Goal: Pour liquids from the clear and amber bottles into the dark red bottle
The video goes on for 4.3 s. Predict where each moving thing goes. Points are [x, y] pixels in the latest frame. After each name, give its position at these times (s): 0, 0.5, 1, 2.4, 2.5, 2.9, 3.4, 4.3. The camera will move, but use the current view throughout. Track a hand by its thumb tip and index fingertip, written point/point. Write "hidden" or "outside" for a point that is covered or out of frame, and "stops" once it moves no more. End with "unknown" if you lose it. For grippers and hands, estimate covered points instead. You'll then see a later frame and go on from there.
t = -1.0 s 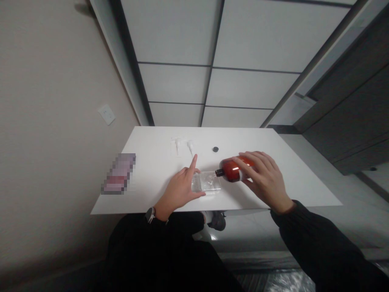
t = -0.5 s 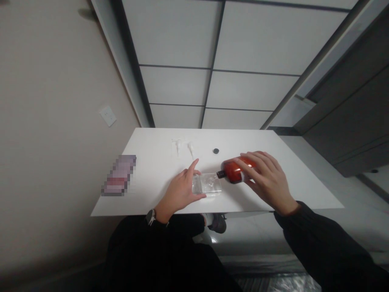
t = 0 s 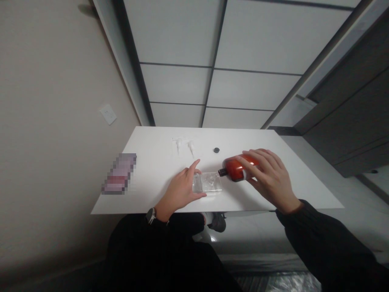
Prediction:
left hand: [203, 195]/[201, 161] [204, 194]/[208, 174] stops

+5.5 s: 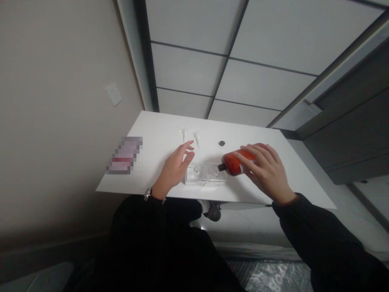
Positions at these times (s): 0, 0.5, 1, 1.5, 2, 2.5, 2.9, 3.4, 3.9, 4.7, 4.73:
dark red bottle: [239, 161] [238, 161] [239, 160] [241, 167] [230, 199] [226, 187] [245, 176] [242, 175] [240, 175] [243, 172] [243, 172]
clear square bottle: [196, 173] [196, 173] [196, 173] [196, 173] [190, 172] [191, 172] [205, 182] [217, 183] stops
left hand: [193, 151]/[194, 143] [194, 153]/[195, 146] [195, 157]/[196, 148] [195, 185]/[196, 165] [189, 185]/[189, 166] [186, 186]/[187, 168] [198, 197]/[198, 177] [211, 199]/[210, 175] stops
right hand: [245, 163]/[234, 153] [246, 161]/[230, 152] [244, 162]/[230, 152] [239, 174]/[243, 155] [223, 211]/[228, 184] [220, 197]/[222, 173] [234, 185]/[245, 164] [248, 177]/[243, 162] [249, 175]/[237, 164] [248, 172]/[234, 162] [248, 172]/[234, 162]

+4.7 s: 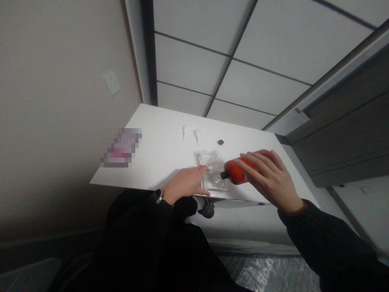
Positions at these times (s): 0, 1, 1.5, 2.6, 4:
dark red bottle: [243, 170] [244, 168] [244, 168] [239, 153] [237, 139]
clear square bottle: [215, 182] [214, 181] [215, 182] [200, 175] [189, 160]
left hand: [209, 194]/[207, 172] [209, 194]/[207, 173] [209, 194]/[206, 174] [193, 187]/[194, 170] [186, 170]/[183, 153]
right hand: [247, 170]/[235, 159] [250, 169]/[232, 159] [254, 169]/[231, 160] [236, 160]/[240, 142] [242, 143]/[223, 138]

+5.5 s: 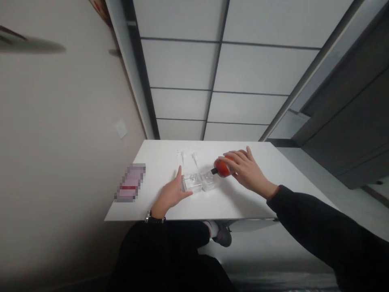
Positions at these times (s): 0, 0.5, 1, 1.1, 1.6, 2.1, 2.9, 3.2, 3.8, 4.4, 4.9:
dark red bottle: [227, 165] [233, 174] [227, 173] stops
black bottle cap: [219, 161] [219, 161] [219, 161] [220, 160] [225, 156] [224, 155] [229, 158] stops
clear square bottle: [192, 182] [195, 180] [193, 177] [193, 175] [195, 173] stops
left hand: [190, 192]/[180, 166] [193, 190]/[188, 165] [191, 183]/[185, 162] [191, 182]/[185, 162] [202, 180]/[198, 158] [203, 182]/[204, 165] [185, 158]/[181, 147] [182, 157]/[179, 149] [185, 160]/[181, 152] [183, 160]/[183, 155] [183, 160]/[183, 155]
right hand: [234, 167]/[220, 158] [226, 181]/[232, 164] [220, 180]/[227, 163] [220, 179]/[226, 162] [225, 162]/[223, 155] [222, 157]/[220, 154] [230, 159]/[230, 157] [228, 161]/[230, 160] [230, 160]/[229, 158] [234, 153]/[226, 159] [233, 154]/[226, 158]

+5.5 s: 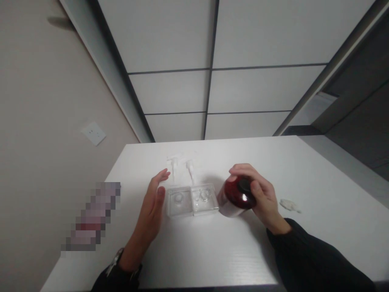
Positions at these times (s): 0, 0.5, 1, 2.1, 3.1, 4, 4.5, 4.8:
white pump head: [174, 164] [172, 161] [157, 156] [173, 198] [179, 197] stops
left hand: [160, 186]/[165, 173] [175, 160]/[173, 156] [164, 156]/[158, 146] [178, 200]/[177, 189] [189, 210]/[181, 187] [189, 209]/[183, 191] [187, 202]/[177, 192] [182, 198]/[179, 192]
right hand: [253, 183]/[233, 178] [262, 178]/[235, 163] [255, 156]/[238, 157] [234, 148]/[227, 161] [231, 150]/[227, 162] stops

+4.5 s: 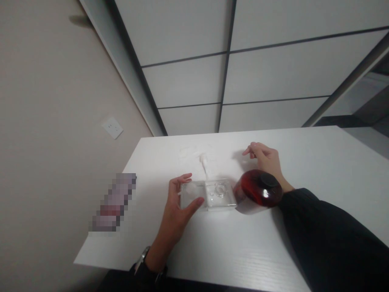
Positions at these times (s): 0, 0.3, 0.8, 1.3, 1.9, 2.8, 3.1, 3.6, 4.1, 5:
white pump head: [204, 161] [204, 161] [204, 161] [204, 161] [204, 161] [204, 161] [204, 161] [204, 161] [202, 156] [229, 173]
left hand: [201, 196]/[190, 185] [195, 191]/[191, 185] [198, 193]/[186, 191] [202, 197]/[189, 185] [200, 197]/[194, 189] [199, 196]/[197, 186] [200, 198]/[198, 187] [182, 195]/[176, 165] [207, 160]/[206, 155] [228, 178]/[231, 164]
right hand: [251, 142]/[245, 156] [251, 142]/[245, 155] [249, 144]/[244, 157] [248, 144]/[244, 158] [248, 144]/[245, 158] [238, 158]/[230, 180] [237, 159]/[230, 184] [243, 150]/[227, 176] [249, 146]/[228, 169] [246, 143]/[226, 164]

